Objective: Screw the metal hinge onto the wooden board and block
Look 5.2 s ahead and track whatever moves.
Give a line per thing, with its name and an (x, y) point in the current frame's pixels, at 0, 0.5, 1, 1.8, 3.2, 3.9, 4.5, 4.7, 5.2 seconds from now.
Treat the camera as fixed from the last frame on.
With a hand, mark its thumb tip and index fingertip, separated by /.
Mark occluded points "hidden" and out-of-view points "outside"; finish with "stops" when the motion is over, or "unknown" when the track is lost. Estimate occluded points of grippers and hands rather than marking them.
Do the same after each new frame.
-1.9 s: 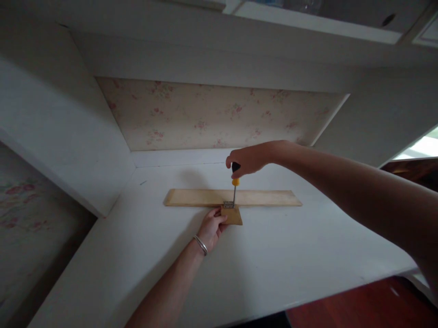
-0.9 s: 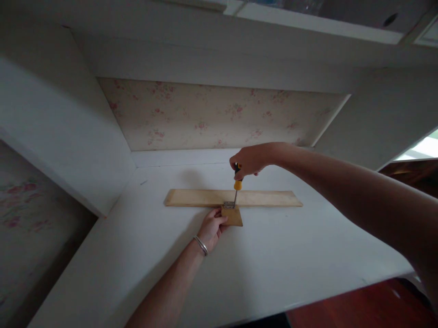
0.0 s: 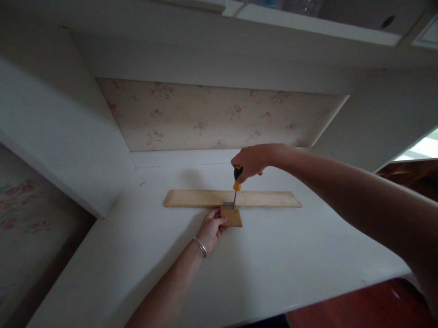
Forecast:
right hand: (239, 183)/(238, 172) (234, 183)/(229, 171) (228, 179)/(237, 171) (228, 179)/(236, 169) (221, 176)/(228, 164) (228, 180)/(236, 167) (229, 179)/(223, 166) (229, 181)/(229, 169) (220, 178)/(233, 167)

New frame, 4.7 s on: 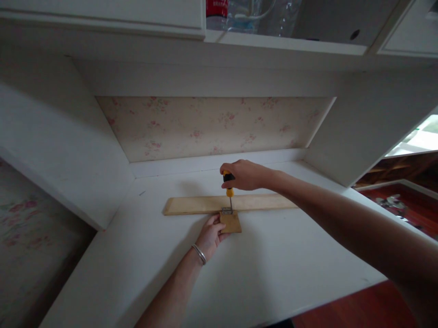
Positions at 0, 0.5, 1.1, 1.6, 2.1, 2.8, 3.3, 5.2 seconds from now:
yellow and black screwdriver: (230, 191) (229, 192) (230, 190) (232, 185) (230, 182) (228, 183) (227, 184) (227, 189)
left hand: (226, 225)/(226, 215) (226, 226)/(225, 216) (227, 225)/(226, 214) (229, 221)/(227, 212) (229, 220)/(226, 212) (226, 218)/(225, 211) (225, 219)/(224, 211) (226, 213)/(224, 219)
right hand: (224, 187)/(223, 175) (214, 184)/(228, 173) (223, 188)/(225, 174) (223, 183)/(224, 172) (225, 180)/(223, 170) (226, 181)/(221, 162) (225, 185)/(221, 173) (225, 181)/(216, 170)

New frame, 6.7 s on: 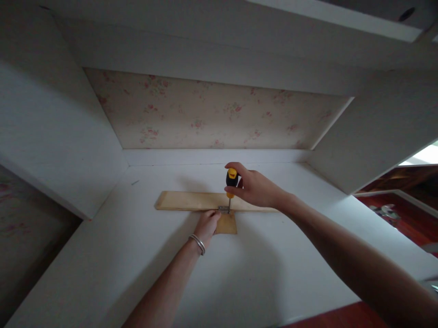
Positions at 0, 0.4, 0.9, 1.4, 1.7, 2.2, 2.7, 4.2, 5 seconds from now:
right hand: (229, 189)/(227, 168) (231, 191)/(227, 170) (232, 191)/(227, 172) (232, 191)/(225, 171) (223, 184)/(227, 176) (227, 184)/(219, 180) (225, 190)/(221, 182) (220, 180)/(235, 172) (220, 184)/(221, 169)

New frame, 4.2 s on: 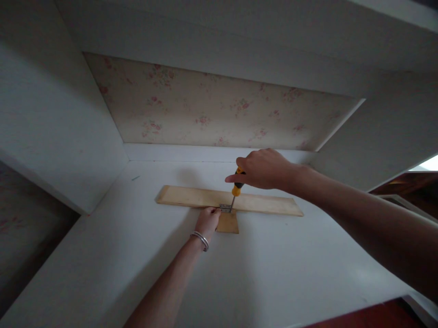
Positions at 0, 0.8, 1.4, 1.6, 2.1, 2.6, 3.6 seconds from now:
yellow and black screwdriver: (236, 190) (235, 189) (235, 191) (234, 191) (234, 191) (244, 175) (289, 255)
right hand: (229, 179)/(244, 172) (229, 184)/(229, 168) (235, 188)/(224, 169) (232, 188)/(232, 176) (230, 189)/(236, 181) (240, 175)/(246, 161) (305, 246)/(301, 237)

